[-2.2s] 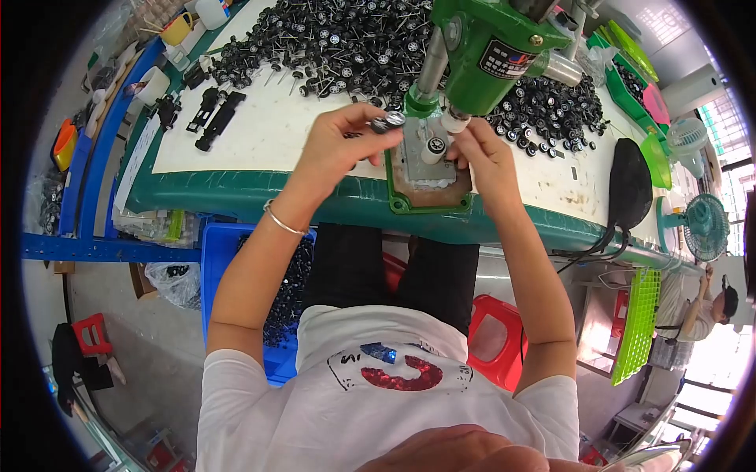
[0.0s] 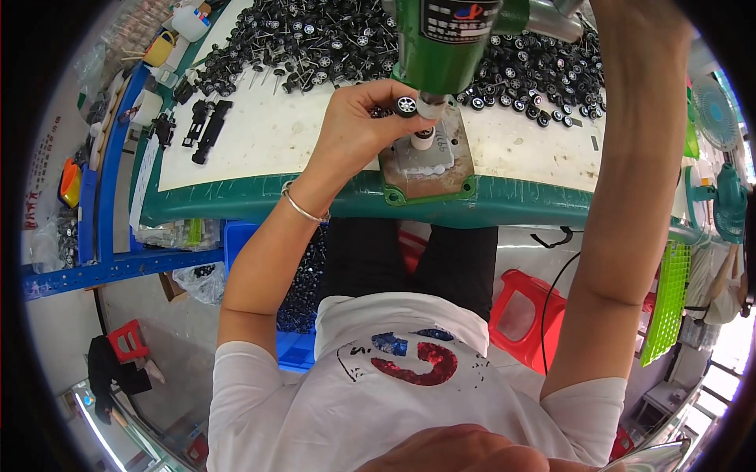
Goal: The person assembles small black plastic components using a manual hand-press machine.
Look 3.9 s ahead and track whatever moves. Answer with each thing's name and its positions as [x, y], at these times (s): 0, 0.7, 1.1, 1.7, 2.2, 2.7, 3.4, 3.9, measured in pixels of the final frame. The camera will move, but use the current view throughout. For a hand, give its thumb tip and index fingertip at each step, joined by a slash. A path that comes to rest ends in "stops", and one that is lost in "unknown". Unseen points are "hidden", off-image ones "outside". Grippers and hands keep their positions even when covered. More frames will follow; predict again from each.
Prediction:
metal press lever: hidden [611, 9] [587, 3] outside outside stops
metal axle with black wheel: [406, 107] [406, 114] [413, 111] [342, 121] hidden hidden hidden hidden
small black wheel: [423, 132] [423, 132] [423, 132] [339, 141] hidden hidden hidden hidden
metal axle with black wheel: hidden hidden hidden hidden hidden [321, 116] [370, 97] [428, 111]
small black wheel: hidden hidden hidden hidden [495, 91] [489, 95] [421, 128] [420, 136]
left hand: [427, 125]/[426, 106] [426, 129]/[424, 111] [436, 123]/[432, 93] [348, 88]/[348, 79] [321, 124]/[318, 116] [330, 125]/[335, 115] [370, 115]/[369, 106] [433, 126]/[429, 116]

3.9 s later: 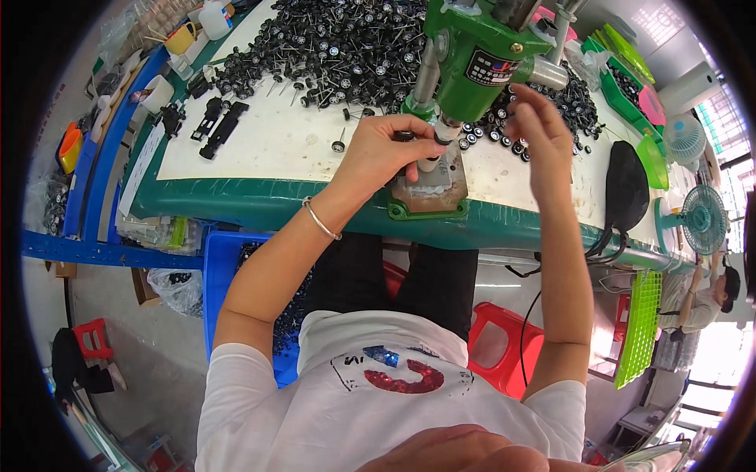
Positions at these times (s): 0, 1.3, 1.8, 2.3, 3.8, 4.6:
metal press lever: [560, 32] hidden [581, 71] [572, 50] [562, 37] [562, 37]
metal axle with black wheel: hidden hidden hidden hidden [332, 134] [377, 123]
small black wheel: hidden hidden hidden hidden [468, 142] [433, 153]
left hand: [444, 151]/[440, 142] [441, 145]/[436, 140] [439, 154]/[436, 142] [452, 149]/[448, 129] [331, 141]/[330, 134] [375, 129]/[381, 125]

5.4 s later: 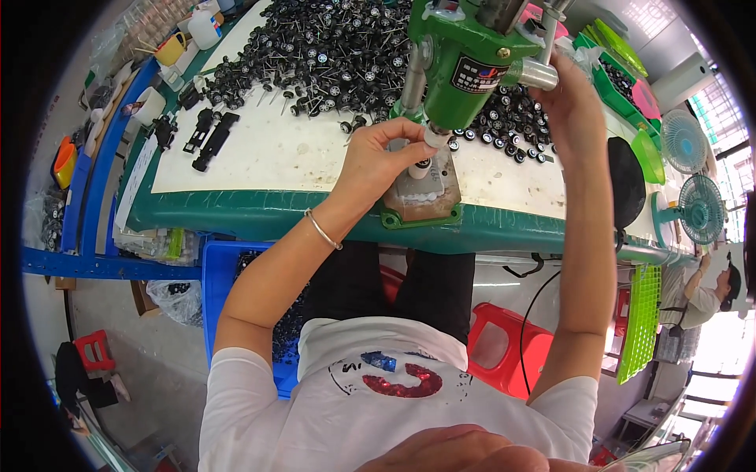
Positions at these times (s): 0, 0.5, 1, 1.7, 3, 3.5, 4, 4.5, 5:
metal press lever: [549, 33] hidden hidden [550, 67] [547, 67] [557, 62] [547, 22] [545, 37] [545, 37]
metal axle with black wheel: [425, 144] [424, 148] [423, 150] [421, 150] [419, 154] [417, 150] [364, 148] hidden hidden
small black wheel: [422, 163] [422, 163] [422, 163] [422, 163] [422, 163] [422, 163] [362, 154] hidden hidden
metal axle with black wheel: hidden hidden hidden hidden hidden hidden hidden [356, 125] [331, 120]
left hand: [431, 151]/[431, 144] [429, 154]/[429, 146] [426, 157]/[427, 150] [423, 155]/[424, 147] [421, 158]/[422, 150] [420, 157]/[416, 132] [361, 128]/[361, 119] [348, 130]/[345, 121] [331, 122]/[334, 114]

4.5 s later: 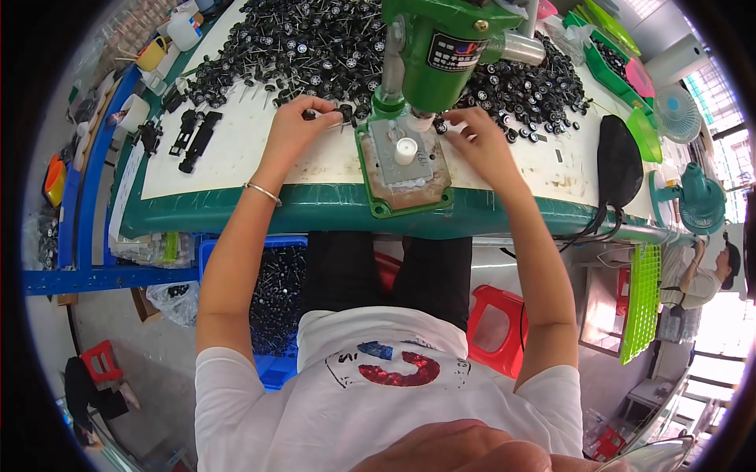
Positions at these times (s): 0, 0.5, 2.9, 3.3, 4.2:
metal press lever: [532, 15] [532, 15] hidden [550, 32] outside
metal axle with black wheel: [343, 113] [316, 110] [413, 136] [410, 137] [301, 133]
small black wheel: [441, 124] [449, 129] [411, 151] [411, 151] [313, 146]
left hand: [335, 119]/[331, 110] [315, 113]/[318, 104] [417, 142]/[416, 135] [415, 144]/[416, 135] [298, 109]/[307, 101]

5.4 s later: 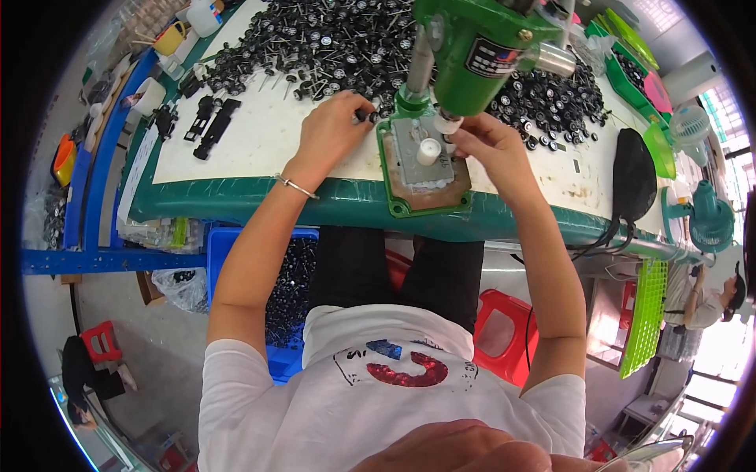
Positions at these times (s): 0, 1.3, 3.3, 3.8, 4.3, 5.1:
metal axle with black wheel: [370, 117] [400, 115] [418, 123] [416, 127] [408, 110] [351, 132]
small black wheel: [450, 146] [432, 149] [432, 149] [432, 149] [422, 142] [365, 138]
left hand: [368, 122]/[368, 112] [387, 112]/[391, 115] [441, 143]/[432, 123] [439, 147]/[434, 130] [421, 123]/[422, 103] [363, 144]/[364, 134]
right hand: [455, 135]/[449, 125] [504, 147]/[501, 130] unknown

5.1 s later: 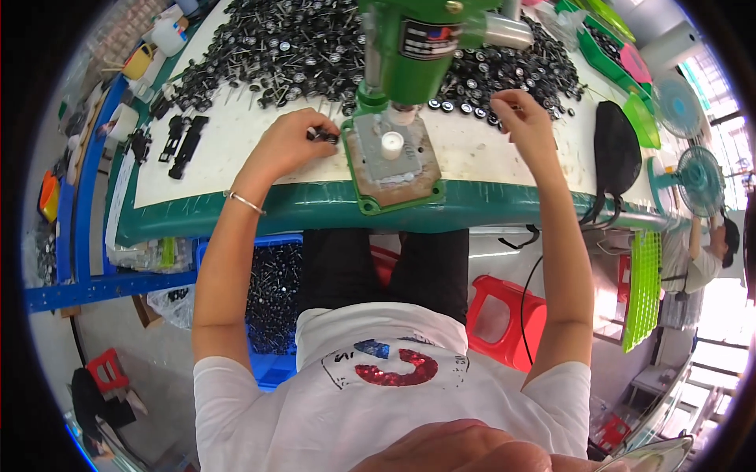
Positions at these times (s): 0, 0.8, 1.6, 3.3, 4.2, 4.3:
metal press lever: [512, 8] [512, 8] [512, 8] [523, 3] outside outside
metal axle with black wheel: hidden hidden [385, 121] [397, 130] [362, 108] [306, 105]
small black wheel: hidden [461, 106] [395, 142] [395, 142] [362, 124] [305, 112]
left hand: [332, 145]/[332, 135] [226, 204]/[222, 195] [383, 135]/[385, 118] [400, 138]/[402, 124] [388, 118]/[387, 107] [334, 107]/[329, 98]
right hand: [496, 104]/[494, 100] [464, 109]/[463, 103] [427, 116]/[413, 116] unknown

